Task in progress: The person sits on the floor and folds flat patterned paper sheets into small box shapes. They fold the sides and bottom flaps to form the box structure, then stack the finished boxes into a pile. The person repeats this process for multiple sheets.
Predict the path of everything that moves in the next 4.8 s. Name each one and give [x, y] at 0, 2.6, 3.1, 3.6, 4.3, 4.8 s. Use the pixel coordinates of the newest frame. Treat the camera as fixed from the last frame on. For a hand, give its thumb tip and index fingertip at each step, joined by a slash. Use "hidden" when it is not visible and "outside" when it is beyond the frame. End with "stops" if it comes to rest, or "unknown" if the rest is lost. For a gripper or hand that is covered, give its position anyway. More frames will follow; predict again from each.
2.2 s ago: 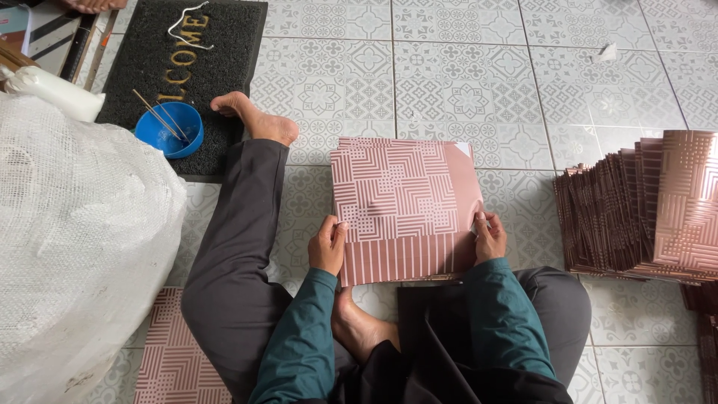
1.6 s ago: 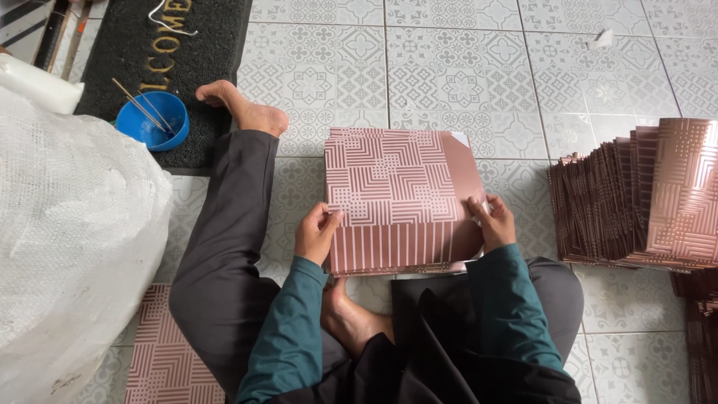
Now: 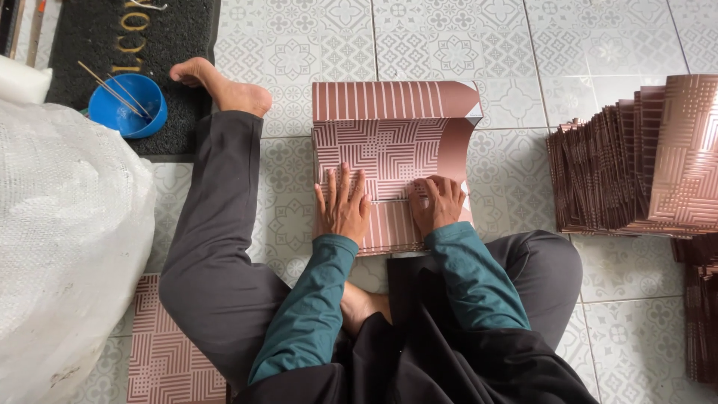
pink patterned paper sheet (bag blank): [393, 168] [390, 166] [391, 175] [391, 189] stops
left hand: [263, 73]/[192, 66] [214, 46]/[196, 74] [201, 49]/[199, 80] [227, 47]/[192, 79] [215, 46]/[195, 80] [232, 46]/[191, 77]
right hand: [410, 188]/[418, 183] [390, 198]/[386, 188] [396, 221]/[389, 214] [393, 246]/[393, 247] [374, 154]/[377, 127] [348, 147]/[349, 125]

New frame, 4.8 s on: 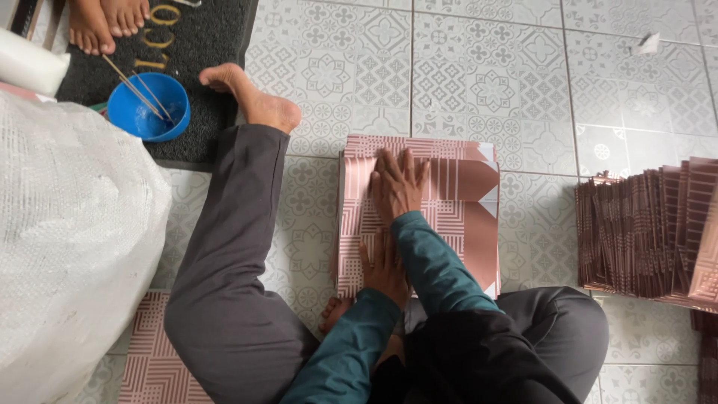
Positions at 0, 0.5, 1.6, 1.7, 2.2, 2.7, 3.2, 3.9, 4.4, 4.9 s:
pink patterned paper sheet (bag blank): [417, 227] [415, 220] [422, 228] [420, 221] [411, 206] [405, 207] [412, 211] stops
left hand: [269, 60]/[219, 85] [300, 86]/[209, 74] [283, 131]/[225, 83] [283, 105]/[222, 83] [281, 123]/[230, 77] [288, 65]/[232, 77] [301, 85]/[237, 68] [284, 94]/[223, 75] [364, 236]/[339, 200] [374, 258]/[372, 214]
right hand: [374, 174]/[378, 152] [344, 165]/[341, 143] [446, 172]/[446, 164] [481, 184]/[480, 173] [465, 221]/[484, 219] [449, 208]/[456, 206] [449, 215]/[460, 200] [379, 188]/[373, 161] [379, 185]/[372, 156] [381, 189]/[378, 159]

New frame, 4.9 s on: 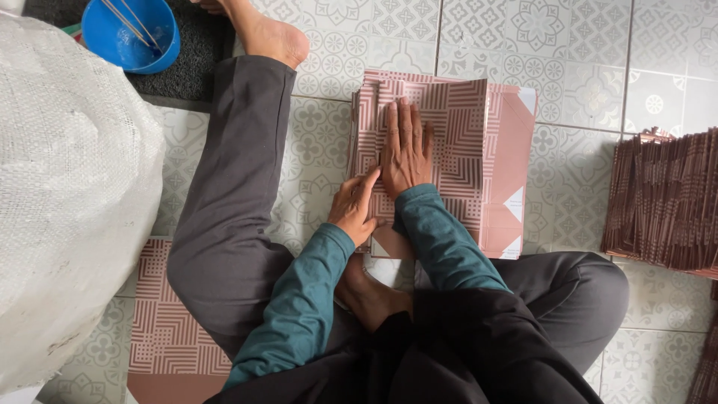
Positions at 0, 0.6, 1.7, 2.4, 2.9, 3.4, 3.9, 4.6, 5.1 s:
left hand: [380, 217]/[380, 170] [381, 220]/[384, 176] [369, 206]/[379, 170] [392, 199]/[401, 167] [423, 168]/[410, 131] [424, 173]/[416, 133] [424, 177]/[425, 140] [434, 178]/[450, 149] [436, 182]/[450, 152]
right hand: [392, 142]/[390, 107] [385, 113]/[393, 83] [385, 230]/[389, 198] [378, 250]/[386, 218] [406, 214]/[409, 214] [428, 167]/[448, 134] [438, 124]/[457, 96] [440, 183]/[451, 154] [449, 257]/[452, 234]

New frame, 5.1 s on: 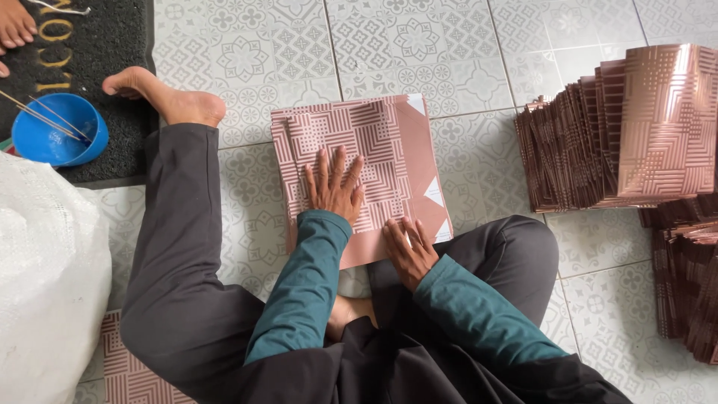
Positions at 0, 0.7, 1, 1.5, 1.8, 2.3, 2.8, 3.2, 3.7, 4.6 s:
pink patterned paper sheet (bag blank): [350, 182] [351, 185] [347, 179] [343, 185] [347, 185] [345, 184] [375, 169] [357, 160] [366, 158] [363, 149]
left hand: [361, 186]/[362, 157] [389, 209]/[386, 176] [390, 207]/[388, 175] [403, 213]/[389, 176] [403, 213]/[389, 175] [290, 196]/[289, 169] [411, 237]/[385, 203] [348, 236]/[330, 245] [329, 192]/[347, 187] [358, 222]/[348, 217]
right hand: [388, 248]/[383, 227] [398, 257]/[395, 245] [401, 238]/[412, 229] [397, 246]/[395, 232] [405, 255]/[396, 245] [397, 217]/[387, 215] [405, 216]/[423, 180] [385, 227]/[341, 198] [402, 185]/[379, 150] [374, 228]/[363, 216]

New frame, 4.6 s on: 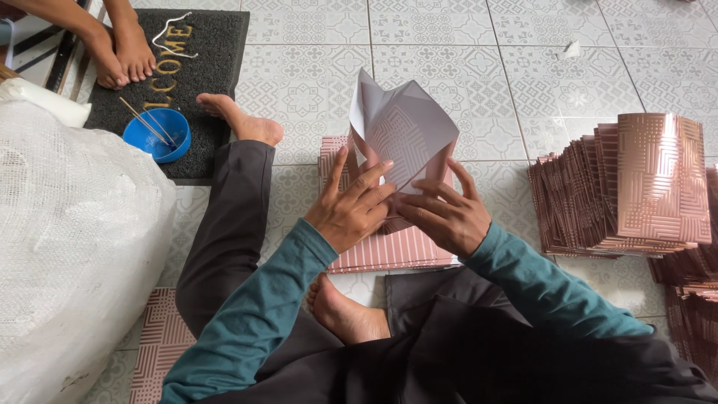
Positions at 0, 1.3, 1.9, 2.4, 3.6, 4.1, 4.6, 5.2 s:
pink patterned paper sheet (bag blank): [402, 155] [397, 154] [390, 150] [423, 165] [425, 202] [422, 175] [413, 162] [418, 167]
left hand: [391, 214]/[384, 207] [422, 226]/[406, 192] [405, 215]/[411, 201] [394, 216]/[394, 193] [388, 179]/[396, 169] [374, 168]/[371, 117] [422, 202]/[405, 194] [404, 189]/[396, 182]
right hand: [404, 216]/[397, 205] [426, 194]/[419, 184] [406, 201]/[413, 203] [427, 227]/[423, 221] [396, 168]/[403, 169] [440, 124]/[441, 124] [427, 208]/[418, 170] [443, 200]/[420, 176]

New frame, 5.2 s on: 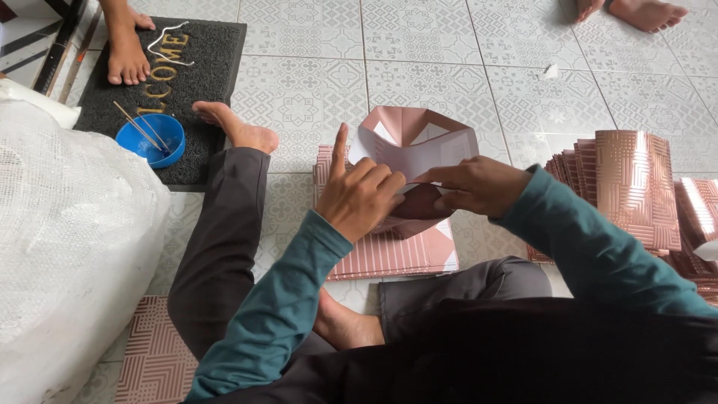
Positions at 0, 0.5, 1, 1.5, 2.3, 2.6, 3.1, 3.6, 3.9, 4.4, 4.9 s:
pink patterned paper sheet (bag blank): [415, 171] [418, 167] [419, 165] [428, 162] [429, 166] [424, 161] [428, 165] [440, 188] [440, 193] [445, 213] [440, 212]
left hand: [402, 192]/[394, 184] [414, 222]/[414, 192] [406, 211]/[410, 206] [409, 208]/[412, 208] [427, 228]/[422, 203] [435, 218]/[436, 202] [436, 220]/[438, 212] [395, 183]/[394, 177] [398, 191]/[402, 185] [404, 195]/[406, 187] [399, 187]/[404, 179]
right hand: [438, 203]/[416, 180] [431, 190]/[421, 171] [421, 219]/[420, 207] [417, 220]/[414, 213] [447, 208]/[441, 198] [440, 203]/[436, 199] [441, 214]/[438, 215] [437, 231]/[446, 231] [442, 234]/[442, 215] [417, 175]/[425, 169] [423, 163]/[424, 168]

